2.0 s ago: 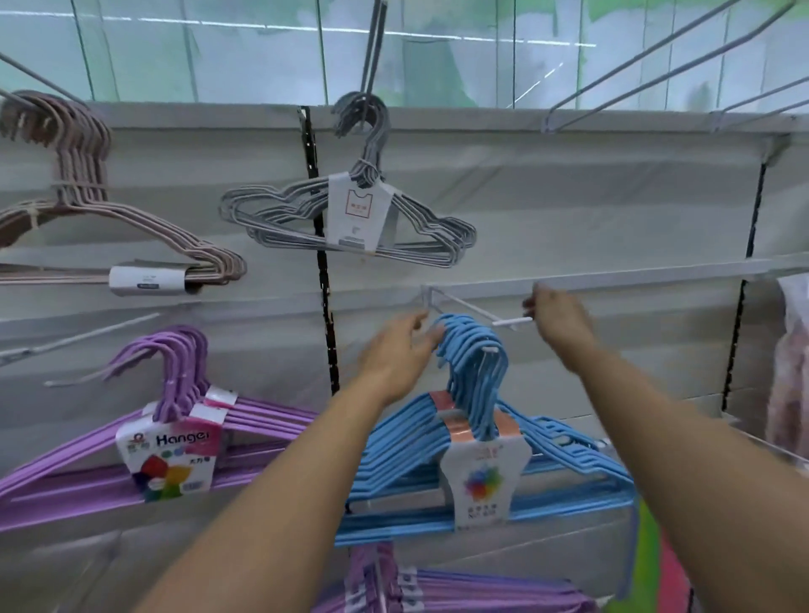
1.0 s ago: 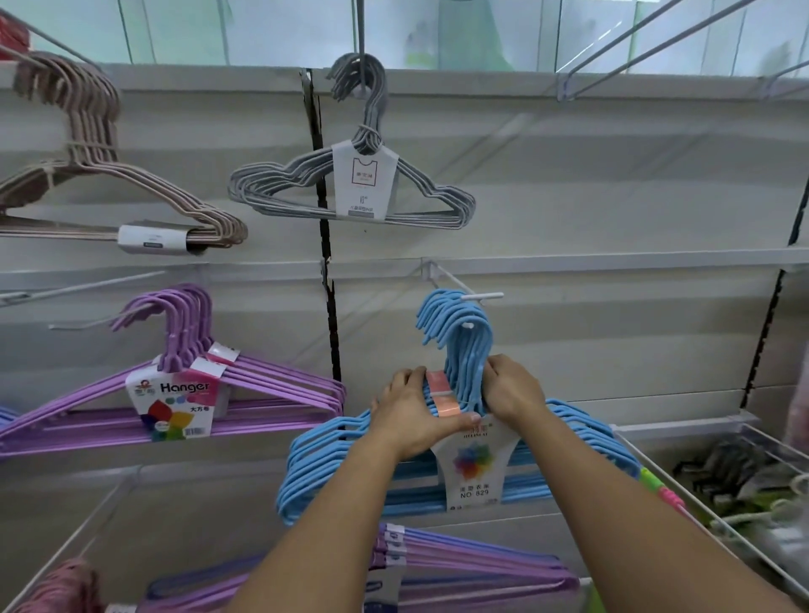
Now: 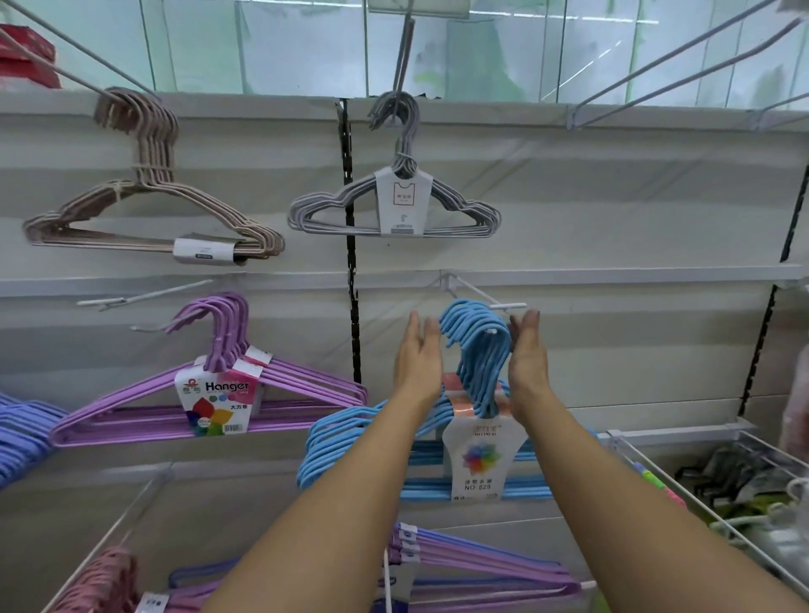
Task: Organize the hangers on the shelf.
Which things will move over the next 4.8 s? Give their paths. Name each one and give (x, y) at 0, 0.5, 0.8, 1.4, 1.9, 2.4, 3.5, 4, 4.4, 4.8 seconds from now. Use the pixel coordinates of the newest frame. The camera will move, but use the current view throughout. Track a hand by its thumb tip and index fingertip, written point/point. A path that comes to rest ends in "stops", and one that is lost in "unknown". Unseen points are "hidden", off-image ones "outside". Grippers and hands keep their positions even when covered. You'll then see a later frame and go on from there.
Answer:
light blue hanger bunch: (470, 432) (474, 435) (471, 432) (504, 411) (550, 423) stops
purple hanger bunch with colorful label: (220, 389) (220, 389) (220, 389) (220, 389) (217, 390) (242, 390) (265, 381) (255, 386) (238, 380) (249, 381)
periwinkle blue hanger bunch: (23, 436) (23, 436) (23, 436) (23, 436) (23, 436) (23, 436) (23, 436) (23, 436) (23, 436) outside
left hand: (434, 316)/(417, 307) (457, 301)/(464, 306) (454, 301)/(460, 302) (259, 363)/(272, 385) (159, 390)/(156, 377) (215, 361)/(210, 343) (226, 353)/(228, 344) (187, 359)/(198, 346) (37, 388)/(64, 377) outside
right hand: (529, 310)/(498, 321) (507, 294)/(474, 318) (504, 293)/(471, 327) (479, 389)/(500, 381) (265, 366)/(292, 362) (229, 345)/(257, 333) (240, 337)/(267, 342) (218, 356)/(253, 351) (129, 384)/(166, 366) outside

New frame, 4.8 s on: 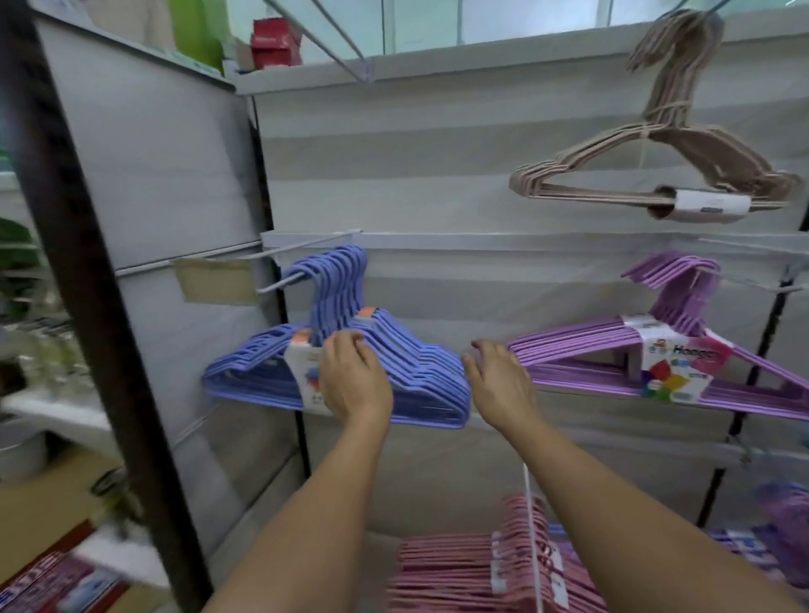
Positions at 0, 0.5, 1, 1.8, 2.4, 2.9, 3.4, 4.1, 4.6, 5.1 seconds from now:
periwinkle blue hanger bunch: (335, 360) (352, 362) (353, 355) (339, 353) stops
pink hanger bunch: (506, 569) (506, 569) (506, 569) (506, 569) (507, 605) outside (510, 610) outside (503, 597) (503, 597)
left hand: (353, 338)/(357, 342) (336, 336)/(314, 321) (324, 334)/(319, 319) (392, 417)/(376, 369) outside/(486, 538) outside/(511, 535) outside/(526, 548) outside/(498, 559) outside outside
right hand: (467, 352)/(476, 340) (351, 349)/(378, 331) (360, 345)/(380, 329) (563, 409)/(563, 403) (591, 519)/(587, 525) (536, 492)/(533, 481) (527, 499)/(524, 512) (566, 547)/(572, 532) outside outside

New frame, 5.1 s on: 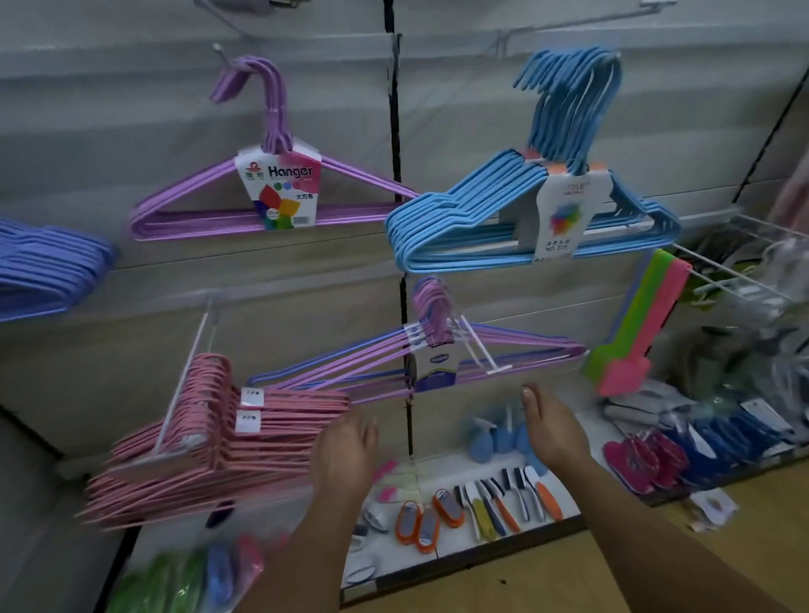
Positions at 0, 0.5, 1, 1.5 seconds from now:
left hand: (367, 418)/(367, 424) (408, 359)/(392, 348) (424, 340)/(400, 322) (424, 336)/(407, 318)
right hand: (527, 391)/(521, 395) (509, 324)/(514, 320) (453, 337)/(461, 312) (442, 329)/(446, 312)

